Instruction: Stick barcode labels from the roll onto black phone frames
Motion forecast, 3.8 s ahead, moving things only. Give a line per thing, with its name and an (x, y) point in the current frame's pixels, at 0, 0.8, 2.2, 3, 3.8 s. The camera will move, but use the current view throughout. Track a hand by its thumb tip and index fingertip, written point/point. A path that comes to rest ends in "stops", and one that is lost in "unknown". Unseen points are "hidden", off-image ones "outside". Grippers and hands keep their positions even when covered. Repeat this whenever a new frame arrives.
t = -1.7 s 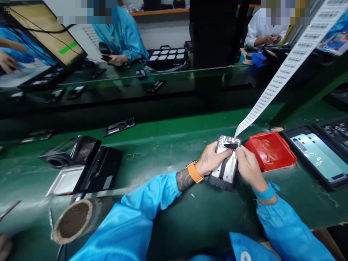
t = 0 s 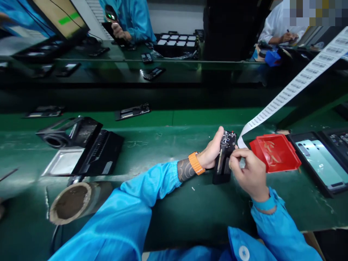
black phone frame: (224, 157) (228, 151) (226, 158) (231, 163) (210, 141)
white barcode label strip: (294, 87) (294, 87) (309, 46) (309, 55) (273, 103)
small barcode label: hidden hidden hidden (251, 147) (215, 161)
left hand: (220, 125)/(234, 147) (219, 119)/(233, 138) (224, 127)/(242, 151) (224, 122)/(254, 147) (215, 119)/(222, 124)
right hand: (234, 156)/(233, 157) (245, 158)/(244, 164) (246, 148)/(249, 143) (257, 151)/(252, 150) (215, 160)/(220, 164)

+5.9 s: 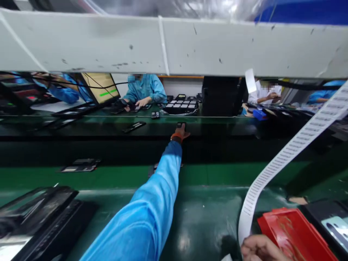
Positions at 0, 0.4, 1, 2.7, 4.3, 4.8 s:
black phone frame: (181, 127) (142, 150) stops
black phone frame: (154, 170) (172, 170) outside outside outside outside
white barcode label strip: hidden (276, 172) (306, 134) stops
thin amber film strip: hidden hidden hidden (239, 250) (290, 248) (293, 234)
left hand: (194, 126)/(191, 126) (177, 174)/(178, 157) outside/(247, 214) (235, 213)/(239, 214) (231, 179)/(243, 195) (254, 197)/(260, 212)

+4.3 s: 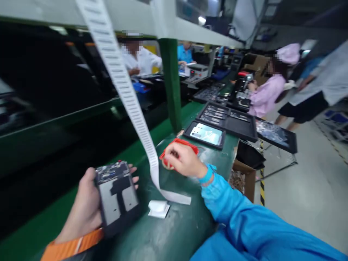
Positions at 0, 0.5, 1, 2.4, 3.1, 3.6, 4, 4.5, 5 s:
black phone frame: (117, 198) (138, 185) (132, 226) (137, 215) (114, 216) (116, 214) (82, 220) (94, 253) (116, 235)
white barcode label strip: (124, 91) (124, 91) (118, 94) (109, 108) (130, 138) (130, 138) (130, 134) (133, 123) (121, 117)
small barcode label: hidden hidden hidden (153, 180) (120, 250) outside hidden hidden hidden
thin amber film strip: (165, 164) (177, 154) hidden hidden hidden hidden hidden hidden hidden
left hand: (105, 164)/(130, 164) (140, 157)/(153, 161) (114, 190)/(147, 184) (111, 187)/(143, 177) (110, 189)/(111, 190) (109, 189)/(109, 191) (50, 204)/(70, 209) (85, 241)/(127, 203) (126, 242)/(142, 200)
right hand: (165, 157)/(164, 160) (179, 145)/(183, 150) (150, 184)/(145, 177) (158, 178)/(154, 181) (115, 249)/(127, 246) outside/(123, 259) (147, 199)/(155, 197) (151, 192)/(157, 186) (144, 194)/(145, 182)

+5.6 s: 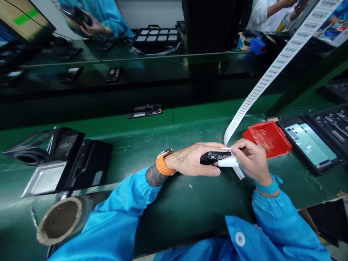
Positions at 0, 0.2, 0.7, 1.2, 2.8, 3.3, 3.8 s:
black phone frame: (213, 158) (214, 158) (205, 160) (206, 159) (209, 166) stops
white barcode label strip: (275, 70) (275, 70) (274, 71) (257, 90) stops
left hand: (219, 176)/(233, 156) (219, 177)/(234, 157) (222, 160)/(219, 166) (204, 134)/(228, 144) (227, 138)/(230, 145) (228, 139)/(229, 142) (228, 138)/(225, 138)
right hand: (231, 148)/(231, 150) (232, 149)/(231, 150) (230, 150)/(230, 152) (229, 149)/(232, 149) (216, 162)/(224, 170) (216, 161)/(226, 169) (216, 159)/(226, 168)

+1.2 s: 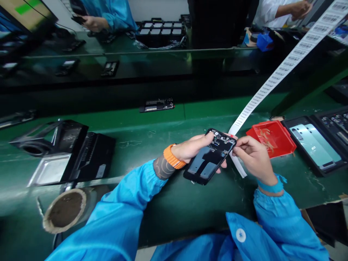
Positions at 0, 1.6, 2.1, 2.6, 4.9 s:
black phone frame: (210, 157) (212, 164) (211, 165) (212, 165) (209, 139)
left hand: (210, 130)/(232, 142) (231, 135)/(233, 143) (232, 137)/(232, 141) (232, 135)/(229, 136) (220, 138)/(207, 117)
right hand: (232, 147)/(236, 147) (220, 159)/(227, 168) (220, 158)/(229, 167) (219, 156)/(229, 166) (218, 158)/(219, 156)

